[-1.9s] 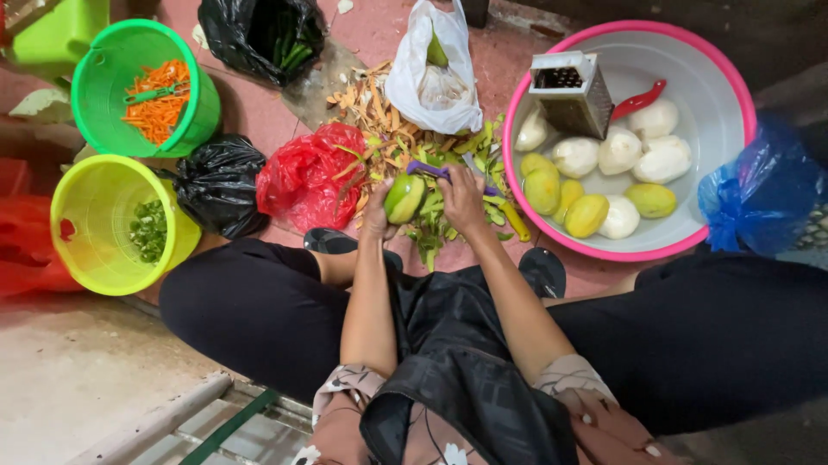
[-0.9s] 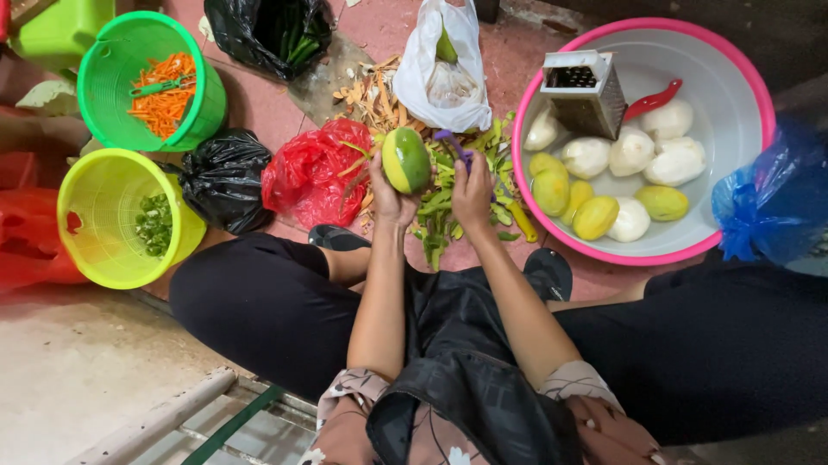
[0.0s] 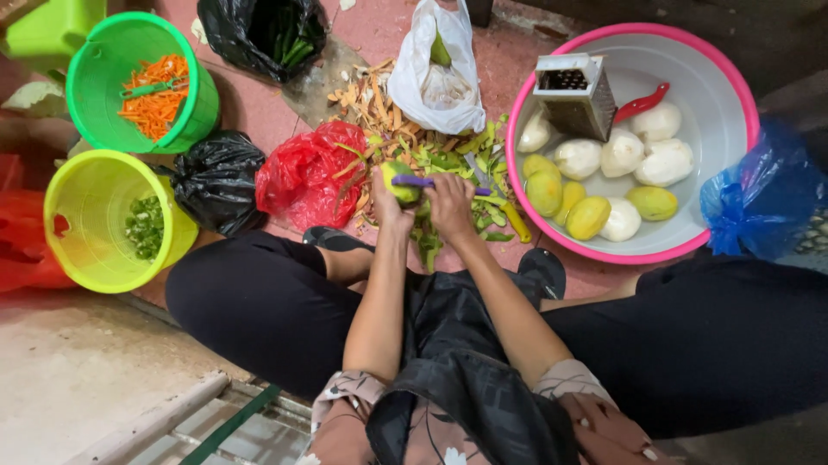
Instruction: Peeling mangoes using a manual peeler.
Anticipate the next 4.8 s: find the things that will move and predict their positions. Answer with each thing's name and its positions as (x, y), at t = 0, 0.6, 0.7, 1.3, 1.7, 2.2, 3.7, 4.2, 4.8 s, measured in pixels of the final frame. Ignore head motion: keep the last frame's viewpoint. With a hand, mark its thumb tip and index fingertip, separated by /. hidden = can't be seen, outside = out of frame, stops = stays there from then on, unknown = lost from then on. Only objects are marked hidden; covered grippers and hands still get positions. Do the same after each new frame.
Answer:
partly peeled green mango: (400, 181) (412, 191) (411, 195) (394, 180) (409, 196) (406, 193) (411, 192) (398, 186) (406, 198)
purple peeler: (440, 186) (446, 172) (443, 178) (437, 195) (440, 184) (474, 194) (441, 183) stops
left hand: (370, 160)/(393, 167) (392, 162)/(415, 178) (392, 168)/(411, 176) (366, 161)/(392, 170) (388, 172)/(406, 180) (387, 175)/(406, 174) (387, 166)/(395, 171) (373, 165)/(395, 170) (389, 175)/(411, 181)
right hand: (423, 185)/(426, 176) (433, 173)/(434, 166) (433, 181)/(434, 172) (419, 197)/(422, 184) (424, 185)/(428, 174) (463, 190)/(467, 186) (427, 182)/(429, 172) (422, 192)/(426, 180) (426, 184)/(427, 174)

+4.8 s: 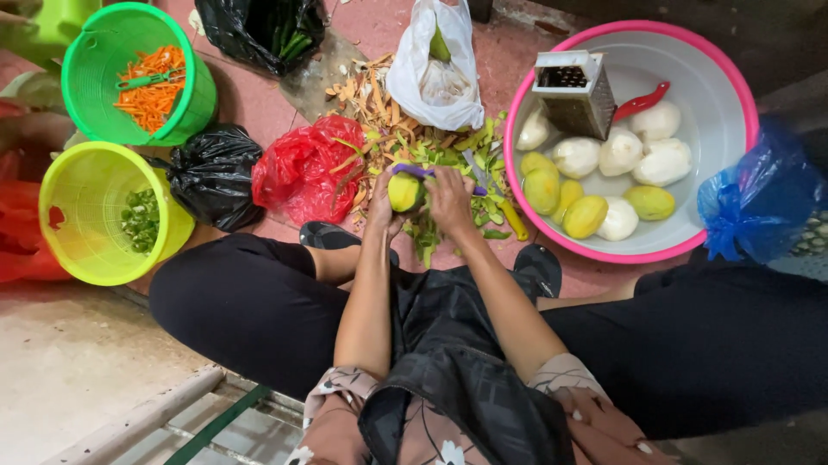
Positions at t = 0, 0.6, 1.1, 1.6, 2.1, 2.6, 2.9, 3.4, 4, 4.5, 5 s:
partly peeled green mango: (405, 192) (405, 192) (405, 186) (408, 180) (385, 166) (389, 179) (399, 178) (418, 185) (394, 182) (405, 190) (393, 184)
purple peeler: (437, 178) (459, 191) (441, 168) (449, 165) (454, 170) (436, 182) (439, 176) (459, 174) (431, 189) (448, 176) (468, 187)
left hand: (388, 169)/(410, 175) (387, 183)/(404, 174) (418, 182)/(402, 162) (429, 191)/(399, 159) (356, 153)/(375, 147) (363, 162)/(378, 165) (381, 156)/(394, 164) (406, 162)/(421, 170) (373, 166)/(390, 168) (388, 169)/(405, 176) (367, 168)/(402, 160)
right hand: (425, 179)/(426, 169) (441, 185)/(444, 179) (426, 168)/(425, 158) (433, 165)/(436, 155) (445, 173)/(449, 162) (429, 183)/(429, 171) (431, 179)/(429, 165) (453, 173)/(447, 165) (416, 192)/(415, 178) (437, 177)/(440, 169) (459, 181)/(462, 179)

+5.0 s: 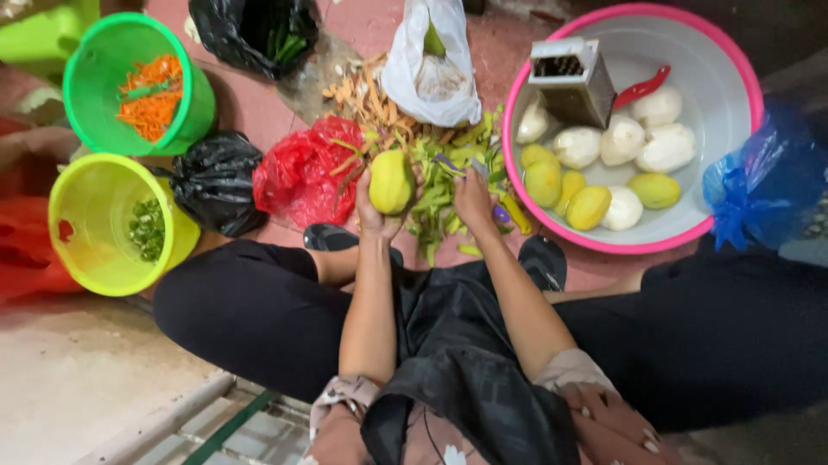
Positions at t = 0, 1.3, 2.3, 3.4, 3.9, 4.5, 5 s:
partly peeled green mango: (391, 182) (415, 185) (395, 173) (408, 178) (403, 174) (400, 173) (391, 173)
purple peeler: (467, 182) (452, 166) (434, 172) (443, 164) (470, 165) (479, 160) (431, 186)
left hand: (364, 167)/(399, 157) (406, 166)/(408, 167) (371, 153)/(385, 157) (391, 153)/(397, 162) (382, 159)/(406, 165) (371, 155)/(401, 150) (367, 159)/(385, 157)
right hand: (458, 176)/(462, 174) (438, 163)/(441, 157) (417, 175)/(421, 164) (430, 163)/(431, 154) (461, 170)/(469, 157) (469, 155)/(476, 147) (414, 191)/(416, 177)

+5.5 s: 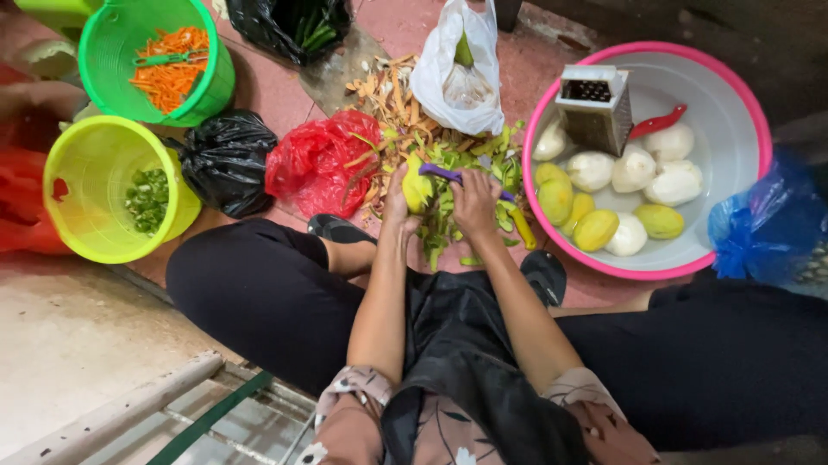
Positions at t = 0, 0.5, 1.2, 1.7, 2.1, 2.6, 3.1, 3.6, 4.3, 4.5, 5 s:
partly peeled green mango: (417, 185) (422, 192) (406, 185) (380, 170) (401, 171) (408, 177) (419, 186) (427, 194) (423, 188) (427, 196) (407, 171)
purple peeler: (464, 180) (464, 176) (471, 170) (480, 172) (442, 194) (454, 186) (462, 182) (458, 176) (467, 174) (467, 175) (454, 177)
left hand: (400, 164)/(419, 170) (407, 168)/(425, 176) (383, 158)/(412, 169) (342, 162)/(372, 156) (374, 155)/(397, 158) (389, 155)/(406, 165) (401, 162)/(419, 175) (416, 173)/(418, 181) (427, 184)/(419, 177) (432, 195)/(426, 178) (378, 152)/(400, 152)
right hand: (450, 183)/(453, 171) (451, 176)/(453, 166) (454, 165)/(457, 156) (450, 175)/(479, 161) (424, 197)/(427, 182) (438, 191)/(443, 178) (447, 183)/(450, 174) (447, 177)/(448, 173) (456, 173)/(456, 168) (455, 172)/(454, 167) (448, 179)/(451, 167)

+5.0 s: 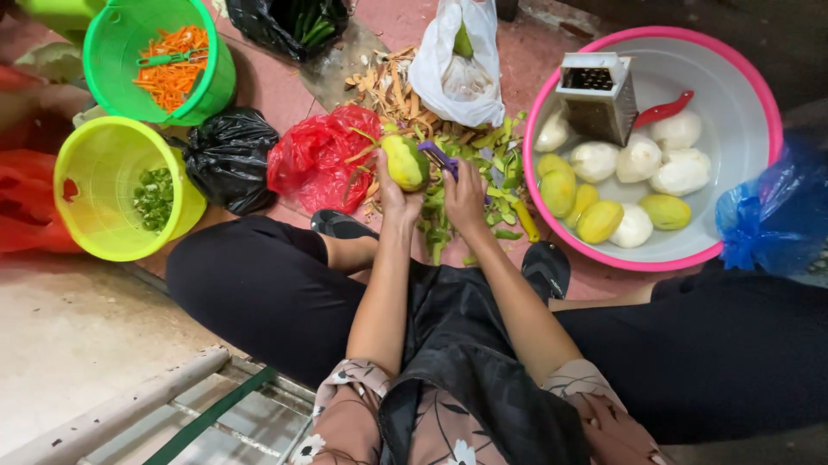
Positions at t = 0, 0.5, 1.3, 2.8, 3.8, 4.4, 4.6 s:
partly peeled green mango: (405, 163) (405, 169) (411, 179) (433, 218) (427, 189) (418, 166) (414, 167)
purple peeler: (453, 168) (455, 177) (445, 192) (450, 205) (468, 174) (453, 167) (470, 168)
left hand: (376, 145)/(398, 144) (383, 146)/(398, 153) (393, 156)/(409, 169) (421, 200)/(426, 210) (428, 184)/(426, 168) (402, 146)/(414, 145) (392, 148)/(413, 152)
right hand: (446, 170)/(449, 159) (440, 181)/(444, 168) (428, 193)/(430, 181) (449, 210)/(454, 212) (461, 180)/(470, 178) (439, 167)/(445, 153) (455, 166)/(460, 156)

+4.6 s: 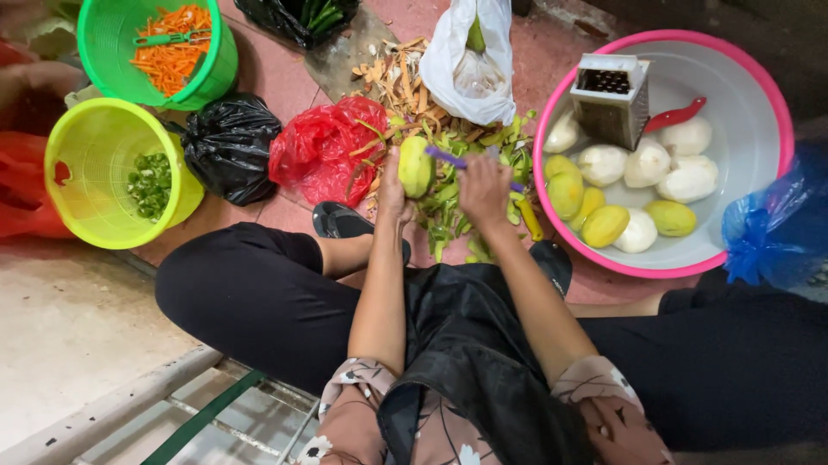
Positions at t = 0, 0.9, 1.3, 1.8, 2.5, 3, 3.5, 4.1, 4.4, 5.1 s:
partly peeled green mango: (415, 165) (420, 157) (420, 163) (405, 157) (404, 151) (409, 164) (416, 168) (425, 177) (430, 180) (413, 171)
purple peeler: (472, 168) (456, 168) (469, 165) (503, 153) (479, 166) (445, 183) (457, 172) (462, 166) (467, 165) (485, 172)
left hand: (392, 146)/(414, 150) (395, 141)/(417, 146) (403, 146)/(417, 153) (378, 141)/(407, 144) (374, 143)/(396, 140) (385, 149)/(401, 150) (392, 145)/(409, 153) (412, 151)/(425, 161) (417, 155)/(431, 165) (397, 147)/(418, 155)
right hand: (457, 166)/(462, 155) (436, 170)/(446, 158) (452, 167)/(459, 159) (494, 158)/(503, 158) (454, 174)/(477, 150) (427, 181)/(434, 172) (442, 173)/(449, 163) (449, 171)/(453, 161) (456, 168)/(459, 160) (475, 170)/(480, 166)

